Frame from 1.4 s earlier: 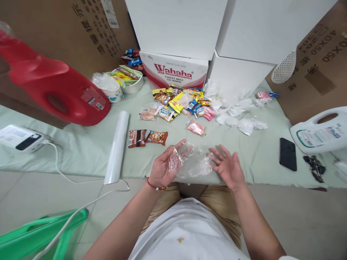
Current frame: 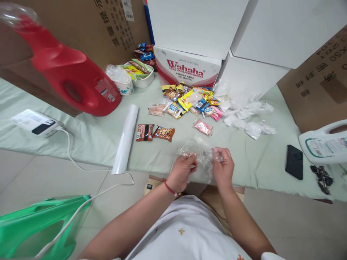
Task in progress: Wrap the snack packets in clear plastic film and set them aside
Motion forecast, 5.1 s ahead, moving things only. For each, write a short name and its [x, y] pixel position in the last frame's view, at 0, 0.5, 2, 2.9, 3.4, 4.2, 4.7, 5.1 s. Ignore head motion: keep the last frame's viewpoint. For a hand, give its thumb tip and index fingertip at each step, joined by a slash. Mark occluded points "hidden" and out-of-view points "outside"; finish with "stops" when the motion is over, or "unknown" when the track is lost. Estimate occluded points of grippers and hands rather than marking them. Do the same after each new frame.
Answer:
clear plastic film: [200, 157] [202, 156] [196, 161] [196, 161] [196, 161] [196, 161] [204, 155] [204, 150]
pink snack packet: [216, 113] [216, 113] [217, 104] [194, 82] [194, 96] [204, 152] [210, 154] [210, 154]
yellow snack packet: [186, 100] [186, 100] [186, 100] [186, 100] [188, 96] [194, 152] [205, 159] [205, 159]
left hand: [201, 153]/[196, 163] [171, 137]/[164, 137] [186, 158]/[192, 150] [187, 160]/[191, 149] [187, 158]/[191, 148] [177, 172]/[178, 153] [173, 162]/[177, 164] [185, 144]/[188, 139]
right hand: [216, 149]/[214, 151] [221, 144]/[222, 149] [217, 116]/[222, 109] [200, 97]/[198, 81] [199, 106]/[199, 91] [202, 169]/[202, 146] [228, 175]/[224, 174] [225, 152]/[225, 157]

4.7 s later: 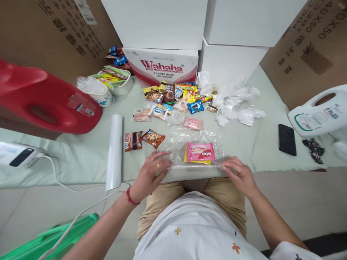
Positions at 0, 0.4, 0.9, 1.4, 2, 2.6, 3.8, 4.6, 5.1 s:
clear plastic film: [194, 153] [194, 148] [198, 145] [192, 150] [192, 154] [199, 152] [201, 149] [199, 148] [196, 142]
pink snack packet: [201, 152] [201, 152] [205, 145] [200, 151] [199, 152] [199, 151] [202, 149] [201, 147] [194, 139]
yellow snack packet: [194, 158] [194, 158] [205, 154] [201, 158] hidden hidden hidden hidden [198, 145]
left hand: [166, 165]/[171, 166] [174, 145]/[177, 140] [199, 154]/[206, 150] [197, 155]/[203, 154] [165, 168]/[168, 175] [188, 151]/[188, 154] [201, 153]/[202, 151] [202, 165]/[203, 146] [197, 145]/[197, 137]
right hand: [223, 167]/[219, 167] [217, 145]/[219, 150] [210, 130]/[211, 128] [204, 148]/[201, 150] [207, 157]/[196, 159] [205, 157]/[196, 159] [208, 143]/[207, 149] [193, 179]/[191, 160] [218, 164]/[215, 154]

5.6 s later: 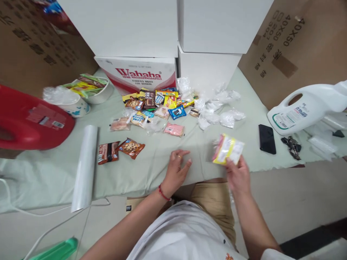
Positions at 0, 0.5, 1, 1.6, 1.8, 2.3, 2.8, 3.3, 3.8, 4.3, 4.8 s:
clear plastic film: [228, 150] [234, 104] [238, 75] stops
pink snack packet: [220, 148] [231, 105] [238, 77] stops
yellow snack packet: [229, 150] [234, 103] [238, 74] stops
clear plastic film: [239, 115] [239, 115] [218, 127] [183, 147] [190, 142] [185, 145] [177, 139] [180, 142] [190, 137] [185, 139] [186, 136]
left hand: [189, 159]/[189, 154] [171, 161]/[175, 159] [171, 161]/[176, 159] [186, 148]/[181, 146] [178, 141]/[178, 146] [174, 134]/[174, 139] [167, 130]/[168, 139] [178, 140]/[176, 144] [165, 137]/[166, 136] [159, 137]/[168, 129] [158, 136]/[157, 135]

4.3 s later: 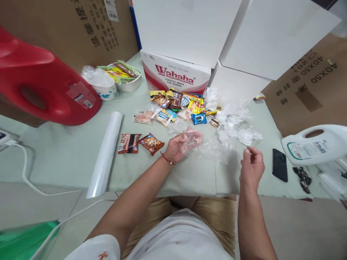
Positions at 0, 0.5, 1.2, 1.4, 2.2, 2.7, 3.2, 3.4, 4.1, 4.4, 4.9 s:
clear plastic film: [209, 148] [210, 145] [211, 152] [210, 156] [189, 167] [200, 169] [196, 169] [198, 171] [200, 174] stops
blue cookie packet: [199, 118] [199, 118] [199, 118] [199, 118] [199, 118] [199, 118] [199, 118] [199, 118] [201, 127] [198, 101] [186, 107]
left hand: [186, 140]/[196, 134] [185, 139]/[184, 138] [210, 151]/[202, 150] [201, 148]/[194, 152] [171, 158]/[168, 153] [194, 157]/[195, 147] [185, 163]/[183, 150] [193, 162]/[192, 151] [188, 159]/[190, 148] stops
right hand: [243, 150]/[245, 147] [239, 144]/[238, 144] [226, 152]/[224, 152] [241, 151]/[238, 153] [221, 156]/[218, 155] [231, 161]/[228, 157] [218, 158]/[219, 148] [221, 158]/[220, 149] [200, 129]/[203, 124] [195, 101]/[199, 102] [186, 115]/[189, 108]

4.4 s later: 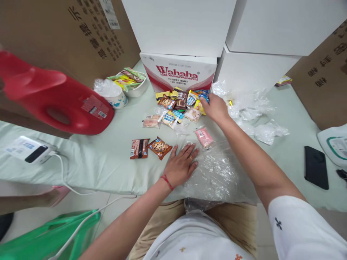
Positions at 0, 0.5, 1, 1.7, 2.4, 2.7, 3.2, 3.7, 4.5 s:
clear plastic film: [214, 176] [214, 176] [214, 176] [214, 176] [214, 176] [214, 176] [214, 176] [212, 171] [211, 153]
blue cookie packet: [204, 97] [193, 105] [174, 101] [208, 102] [212, 165] [218, 161] [220, 121] [211, 128] [211, 128]
dark brown snack packet: [182, 100] hidden hidden [197, 103] [204, 171] [211, 167] [215, 173] stops
left hand: [196, 163]/[199, 150] [196, 163]/[199, 151] [196, 163]/[199, 151] [196, 163]/[199, 151] [195, 161]/[197, 149] [199, 166]/[199, 150] [188, 174]/[193, 159] [183, 200]/[192, 199] [190, 167]/[197, 161]
right hand: [201, 98]/[206, 99] [193, 114]/[196, 106] [174, 110]/[175, 100] [196, 102]/[199, 100] [215, 175]/[212, 165] [212, 175]/[214, 160] [212, 130]/[218, 118] [244, 202]/[240, 187] [238, 146]/[235, 142]

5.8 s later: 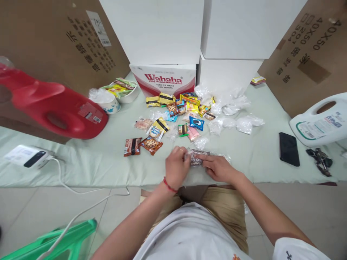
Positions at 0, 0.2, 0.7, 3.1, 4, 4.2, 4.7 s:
clear plastic film: [201, 158] [201, 150] [207, 165] [251, 85] stops
dark brown snack packet: [198, 157] [201, 155] [205, 160] [251, 85] stops
clear plastic film: [245, 125] [245, 125] [245, 125] [245, 125] [240, 133] [215, 146] [195, 160]
clear plastic film: [258, 121] [258, 121] [258, 121] [258, 121] [246, 129] [216, 141] [221, 140]
left hand: [189, 155]/[189, 158] [200, 159]/[203, 155] [197, 162]/[206, 156] [188, 161]/[193, 159] [197, 162]/[199, 162] [217, 156]/[212, 150] [199, 161]/[195, 161]
right hand: [209, 169]/[203, 170] [213, 168]/[204, 167] [218, 172]/[211, 173] [268, 83]/[263, 90] [249, 132]/[250, 133] [225, 144]/[225, 146] [226, 143]/[228, 142]

